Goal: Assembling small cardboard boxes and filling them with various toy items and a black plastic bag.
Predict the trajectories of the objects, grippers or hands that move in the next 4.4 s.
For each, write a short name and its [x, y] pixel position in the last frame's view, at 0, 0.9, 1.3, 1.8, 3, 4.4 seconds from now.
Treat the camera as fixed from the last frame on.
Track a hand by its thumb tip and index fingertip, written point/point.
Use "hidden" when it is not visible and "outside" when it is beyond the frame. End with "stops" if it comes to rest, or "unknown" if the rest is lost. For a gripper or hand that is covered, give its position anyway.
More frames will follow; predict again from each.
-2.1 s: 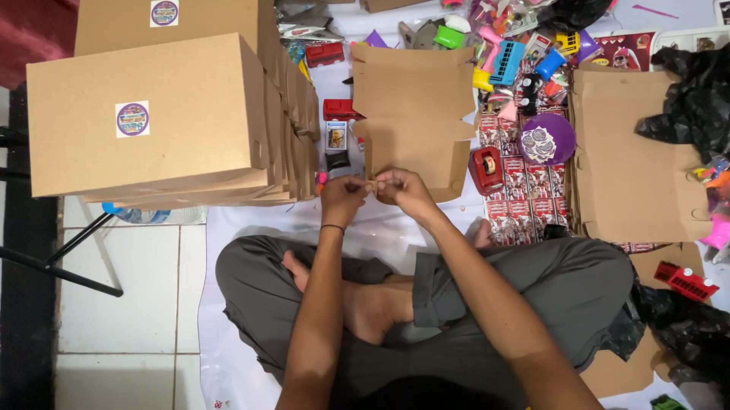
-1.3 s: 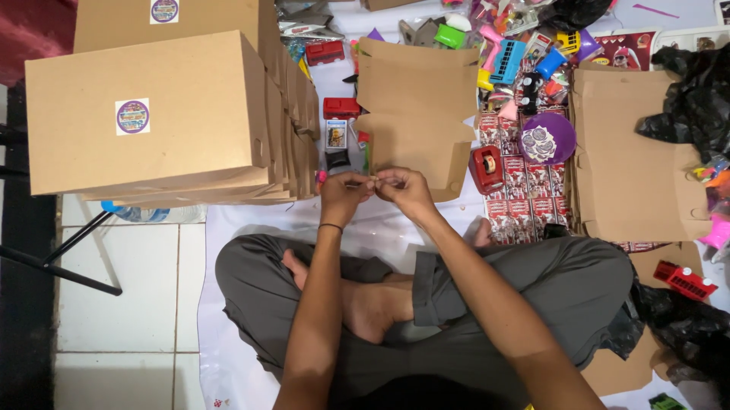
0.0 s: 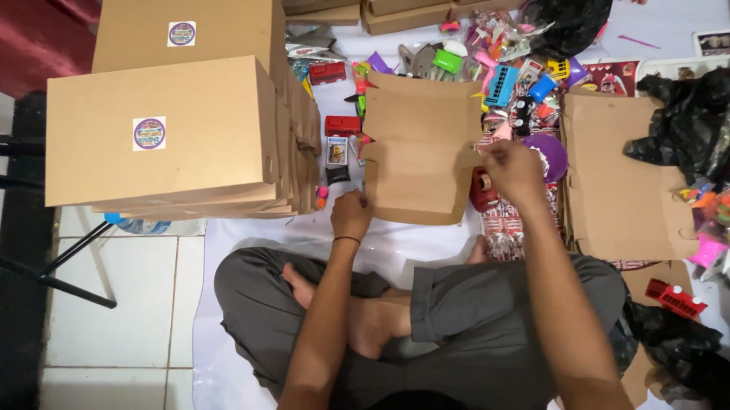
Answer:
small brown cardboard box with hinged lid: [420, 148] [416, 151] [415, 150] [416, 151] [412, 161] [409, 162]
left hand: [366, 202]/[367, 205] [362, 209]/[365, 215] [371, 196]/[352, 193] [472, 150]/[460, 151] [451, 181]/[452, 179] [451, 180]/[451, 180]
right hand: [485, 160]/[486, 156] [465, 181]/[475, 164] [470, 175]/[469, 162] [468, 177]/[466, 165] [465, 174]/[471, 166] [463, 173]/[467, 164]

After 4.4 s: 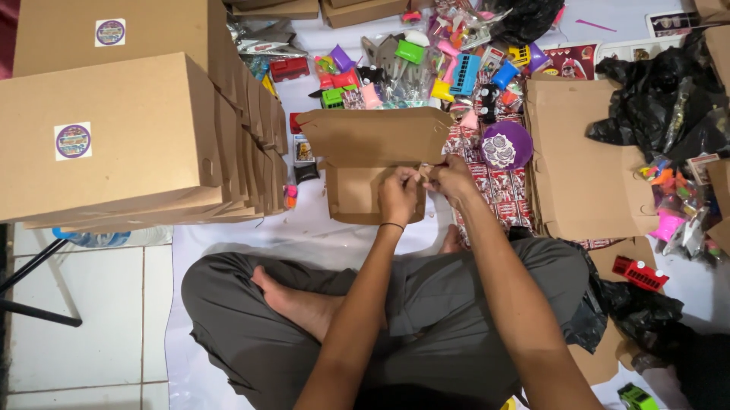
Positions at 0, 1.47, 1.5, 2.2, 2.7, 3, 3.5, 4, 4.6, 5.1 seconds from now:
small brown cardboard box with hinged lid: [374, 162] [370, 171] [370, 171] [372, 172] [369, 176] [371, 166] [374, 162] [373, 155] stops
left hand: [416, 177]/[417, 177] [411, 176]/[416, 166] [410, 177]/[416, 166] [413, 181]/[416, 167] [409, 180]/[410, 167] [381, 180]/[383, 167] [328, 182]/[310, 175] [331, 186]/[320, 173] [325, 190]/[325, 180] [317, 190]/[323, 183]
right hand: [428, 170]/[433, 161] [427, 171]/[434, 167] [428, 172]/[434, 167] [422, 172]/[429, 164] [416, 174]/[423, 166] [418, 175]/[421, 173] [422, 170]/[426, 176] [426, 162]/[439, 150] [320, 181]/[310, 166] [319, 172]/[316, 172]

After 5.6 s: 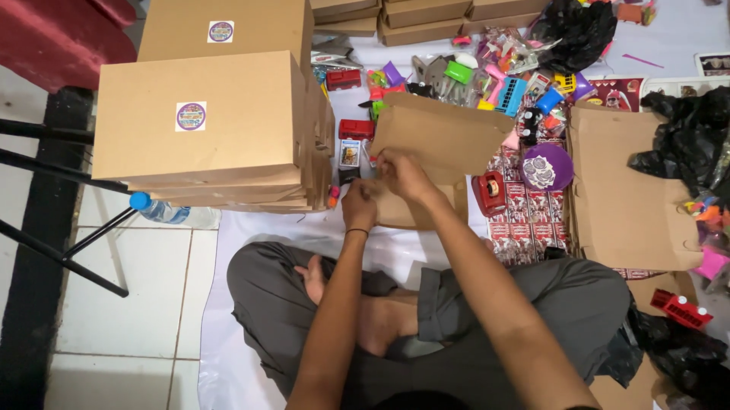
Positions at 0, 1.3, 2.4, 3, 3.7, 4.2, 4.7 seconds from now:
small brown cardboard box with hinged lid: [431, 159] [434, 187] [427, 179] [423, 176] stops
left hand: [366, 194]/[371, 188] [382, 187]/[377, 184] [380, 188]/[379, 187] [380, 193]/[379, 190] [378, 195]/[376, 195] stops
right hand: [384, 171]/[378, 167] [388, 187]/[389, 181] [381, 187]/[383, 181] [384, 191]/[383, 186] [388, 195]/[384, 189] [454, 194]/[459, 195] [484, 167]/[489, 161]

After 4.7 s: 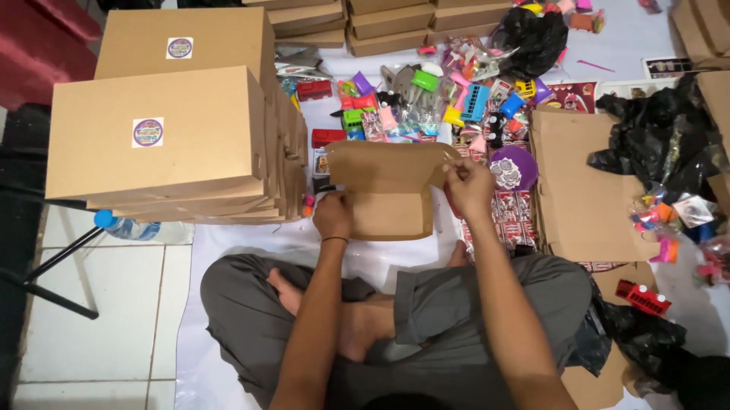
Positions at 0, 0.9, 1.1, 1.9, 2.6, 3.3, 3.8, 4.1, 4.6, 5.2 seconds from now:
left hand: [344, 200]/[348, 200] [373, 182]/[371, 187] [457, 172]/[441, 171] [457, 149]/[451, 148] [446, 172]/[446, 170] [444, 174]/[443, 171] [440, 167]/[443, 164] [439, 168]/[441, 163] stops

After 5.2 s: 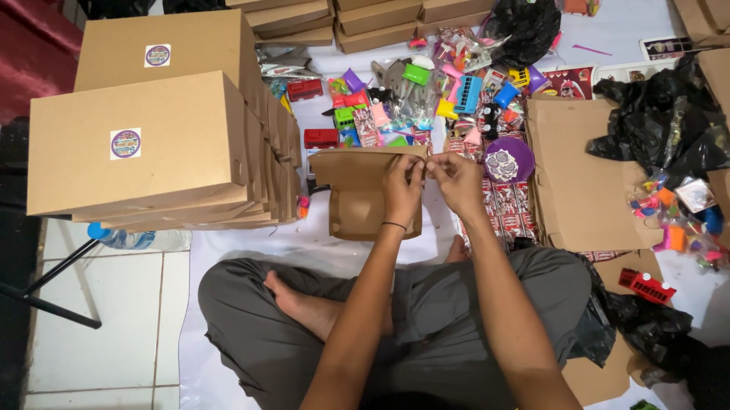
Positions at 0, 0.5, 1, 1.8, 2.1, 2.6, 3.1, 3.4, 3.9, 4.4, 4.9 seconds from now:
small brown cardboard box with hinged lid: [372, 189] [373, 189] [374, 190] [370, 196] [368, 195] [378, 194] stops
left hand: [421, 165]/[423, 163] [419, 163]/[421, 161] [352, 179]/[352, 171] [320, 173]/[316, 168] [320, 176]/[319, 170] [320, 179]/[322, 174] [329, 178]/[330, 175] [327, 177]/[333, 176] [336, 181]/[336, 178] stops
right hand: [431, 166]/[430, 161] [420, 166]/[429, 160] [424, 166]/[429, 167] [401, 168]/[417, 163] [329, 192]/[317, 163] [330, 187]/[322, 175] [342, 187]/[352, 182] [344, 187]/[346, 185] stops

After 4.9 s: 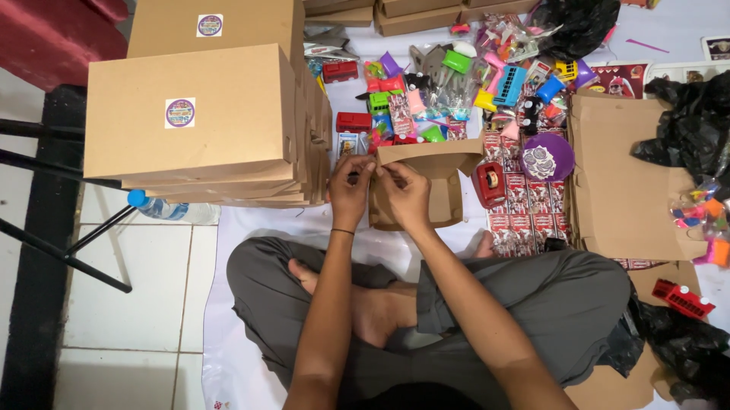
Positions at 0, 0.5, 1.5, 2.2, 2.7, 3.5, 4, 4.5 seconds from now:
small brown cardboard box with hinged lid: [421, 182] [423, 185] [423, 187] [424, 185] [423, 188] [428, 185] [420, 193] [412, 195]
left hand: [374, 163]/[374, 158] [370, 164]/[372, 158] [372, 165]/[374, 164] [374, 166]/[378, 164] [373, 167]/[379, 164] [384, 172]/[382, 168] [369, 170]/[369, 167] [363, 168]/[361, 166]
right hand: [380, 172]/[379, 169] [383, 170]/[381, 169] [387, 172]/[383, 169] [390, 172]/[383, 162] [386, 171]/[382, 166] [392, 170]/[386, 168] [379, 177]/[377, 172] [467, 183]/[481, 179]

